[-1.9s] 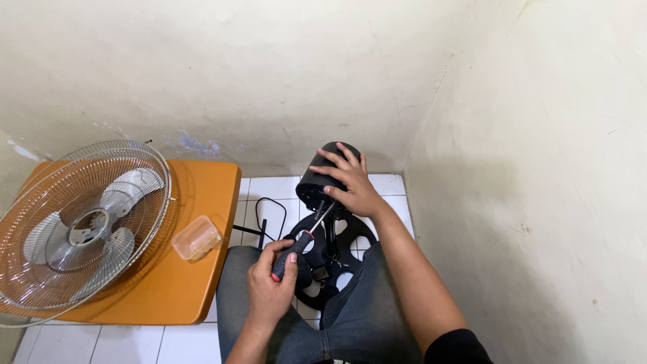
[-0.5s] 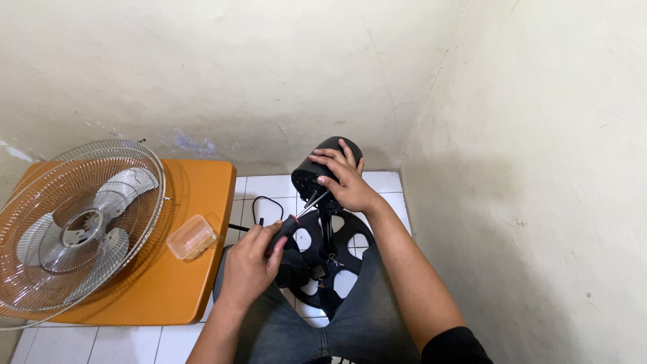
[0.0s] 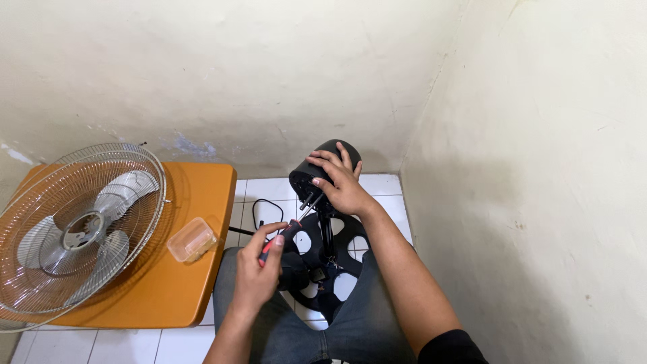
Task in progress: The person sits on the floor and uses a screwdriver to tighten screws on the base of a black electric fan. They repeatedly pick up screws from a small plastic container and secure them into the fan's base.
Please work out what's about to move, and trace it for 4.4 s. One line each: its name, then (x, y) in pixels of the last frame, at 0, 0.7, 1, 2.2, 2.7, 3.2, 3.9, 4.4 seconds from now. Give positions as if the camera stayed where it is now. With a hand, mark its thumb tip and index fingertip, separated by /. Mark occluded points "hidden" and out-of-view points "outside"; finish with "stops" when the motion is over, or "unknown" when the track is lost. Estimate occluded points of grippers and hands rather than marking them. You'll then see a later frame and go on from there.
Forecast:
left hand: (283, 238)/(287, 228) (286, 245)/(272, 233) (273, 243)/(271, 241) (290, 243)/(281, 232) (277, 237)/(276, 232) (277, 246)/(269, 237) (290, 246)/(282, 237) (296, 249)/(288, 235)

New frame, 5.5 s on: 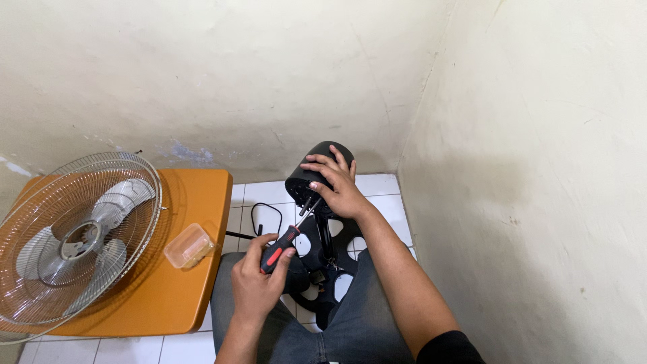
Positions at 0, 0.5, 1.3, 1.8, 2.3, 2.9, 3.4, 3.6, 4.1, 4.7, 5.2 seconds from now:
left hand: (287, 248)/(276, 239) (284, 255)/(277, 238) (278, 256)/(271, 243) (285, 256)/(275, 241) (277, 250)/(269, 239) (272, 245)/(267, 236) (271, 252)/(267, 244) (272, 252)/(262, 238) (279, 253)/(261, 237) (282, 253)/(273, 236) (270, 247)/(268, 239)

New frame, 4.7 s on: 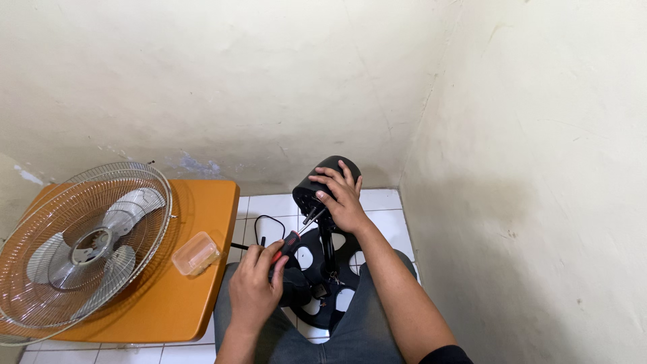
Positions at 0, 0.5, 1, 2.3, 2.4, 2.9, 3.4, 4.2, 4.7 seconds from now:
black and red screwdriver: (291, 240) (291, 241) (289, 242) (288, 241) (287, 241) (291, 242) (291, 244) (289, 261) (295, 199)
left hand: (286, 260)/(278, 243) (275, 254)/(273, 246) (275, 254)/(266, 246) (277, 256)/(264, 240) (274, 254)/(269, 243) (285, 258)/(280, 245) (287, 263)/(279, 247) (289, 270)/(280, 269) (301, 208)/(297, 189)
right hand: (316, 192)/(310, 180) (316, 192)/(310, 179) (316, 193)/(310, 180) (316, 193)/(310, 180) (316, 194)/(310, 181) (316, 192)/(309, 181) (317, 192)/(311, 181) (334, 181)/(312, 186) (338, 183)/(323, 172)

